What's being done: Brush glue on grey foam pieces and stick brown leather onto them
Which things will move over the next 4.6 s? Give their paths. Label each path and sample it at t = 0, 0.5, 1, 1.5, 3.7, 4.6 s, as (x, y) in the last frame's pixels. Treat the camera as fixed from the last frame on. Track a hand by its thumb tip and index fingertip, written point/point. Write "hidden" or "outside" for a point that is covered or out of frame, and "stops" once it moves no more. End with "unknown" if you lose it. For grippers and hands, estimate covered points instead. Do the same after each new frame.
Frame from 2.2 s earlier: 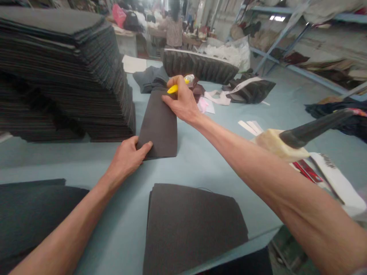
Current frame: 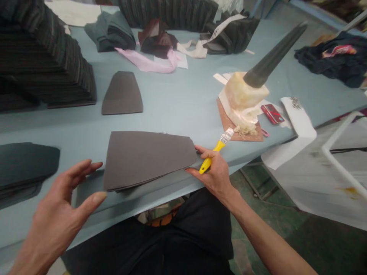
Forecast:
yellow-handled glue brush: (216, 151) (212, 145) (212, 141) (207, 130) hidden (200, 157)
stack of grey foam pieces: (149, 159) (151, 156) (150, 150) (153, 135) (153, 125) (153, 125)
dark leather piece: hidden hidden hidden hidden (19, 172) (142, 175)
left hand: (106, 184)/(92, 160) (116, 191)/(114, 184) (117, 184)/(114, 181) (122, 165)/(120, 164) outside/(1, 190) (168, 183)/(169, 174)
right hand: (186, 167)/(200, 158) (187, 163)/(198, 152) (187, 159)/(197, 148) (185, 145)/(195, 138) unknown

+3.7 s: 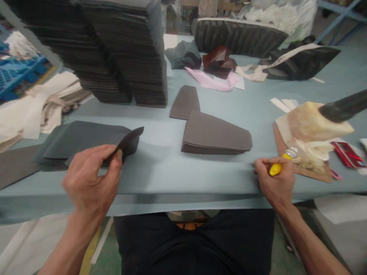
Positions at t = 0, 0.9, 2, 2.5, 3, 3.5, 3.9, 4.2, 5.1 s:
yellow-handled glue brush: hidden (259, 176) (265, 173) (275, 151) (271, 145) (263, 147) stops
grey foam panel: (186, 102) (186, 102) (186, 102) (186, 102) (186, 102) (186, 102) (188, 99) (186, 97) (187, 95)
dark leather piece: (125, 143) (196, 173) (202, 173) (199, 174) stops
left hand: (121, 156)/(122, 152) (217, 188)/(222, 181) (180, 175)/(184, 168) (188, 149)/(178, 141) (190, 147)/(183, 140) (175, 131)/(177, 125) (186, 119)/(185, 113) (187, 115)/(185, 109) (182, 147)/(184, 135)

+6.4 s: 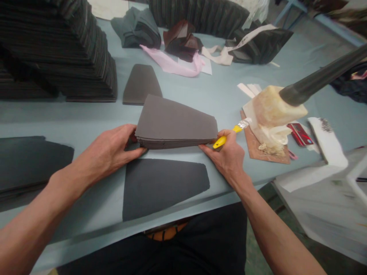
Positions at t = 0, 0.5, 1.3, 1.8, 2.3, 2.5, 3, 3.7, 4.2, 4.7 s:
yellow-handled glue brush: (231, 134) (241, 145) (237, 158) (245, 157) (278, 114) (270, 95) (252, 107) (220, 76) (177, 56) (166, 57)
dark leather piece: (163, 186) (163, 186) (170, 181) (186, 163) stops
left hand: (146, 148)/(137, 143) (126, 205)/(117, 171) (131, 211)/(134, 194) (122, 201)/(124, 186) (128, 151)/(140, 135) (151, 142)/(163, 130) (161, 129)/(168, 124) (172, 130)/(179, 125) (166, 134)/(178, 127) (170, 135)/(178, 129)
right hand: (199, 143)/(218, 136) (211, 152)/(228, 145) (203, 173)/(218, 162) (219, 164)/(229, 164) (309, 103)/(271, 115) (312, 68)/(256, 85) (291, 81)/(249, 101) (241, 41)/(215, 75) (183, 9)/(175, 57) (161, 9)/(163, 58)

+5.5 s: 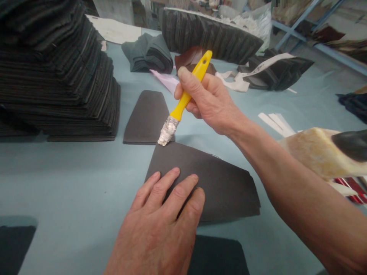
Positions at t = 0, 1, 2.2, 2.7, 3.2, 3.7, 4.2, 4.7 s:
yellow-handled glue brush: (185, 99) (183, 93) (254, 107) (301, 124) (358, 127) (217, 98) (263, 113) hidden
left hand: (180, 209)/(200, 194) (185, 208)/(202, 194) (174, 215)/(204, 191) unknown
right hand: (168, 54)/(176, 99) (159, 54)/(172, 101) (234, 88)/(235, 121) (277, 110)/(267, 136) (363, 112)/(303, 139) (216, 48)/(197, 106) (255, 90)/(236, 124) unknown

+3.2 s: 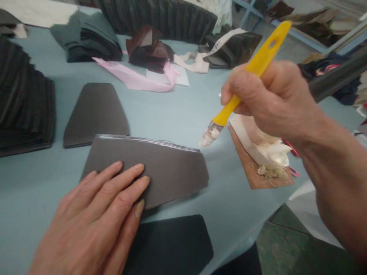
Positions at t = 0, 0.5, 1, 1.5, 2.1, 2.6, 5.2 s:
yellow-handled glue brush: (241, 90) (117, 81) (159, 89) (247, 179) hidden outside hidden
right hand: (223, 72)/(221, 111) (47, 10)/(109, 94) (113, 62)/(156, 108) unknown

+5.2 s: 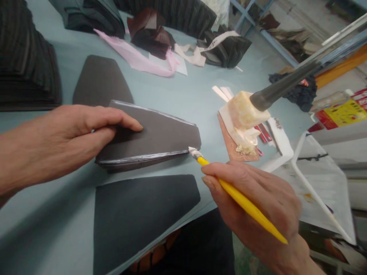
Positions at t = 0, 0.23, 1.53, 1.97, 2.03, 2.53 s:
yellow-handled glue brush: (232, 191) (205, 209) (236, 211) (222, 202) (231, 199) (266, 186)
right hand: (208, 172)/(202, 177) (182, 184)/(173, 188) (218, 209)/(208, 202) (210, 194)/(200, 188) (219, 189)/(210, 185) (247, 176)/(243, 175)

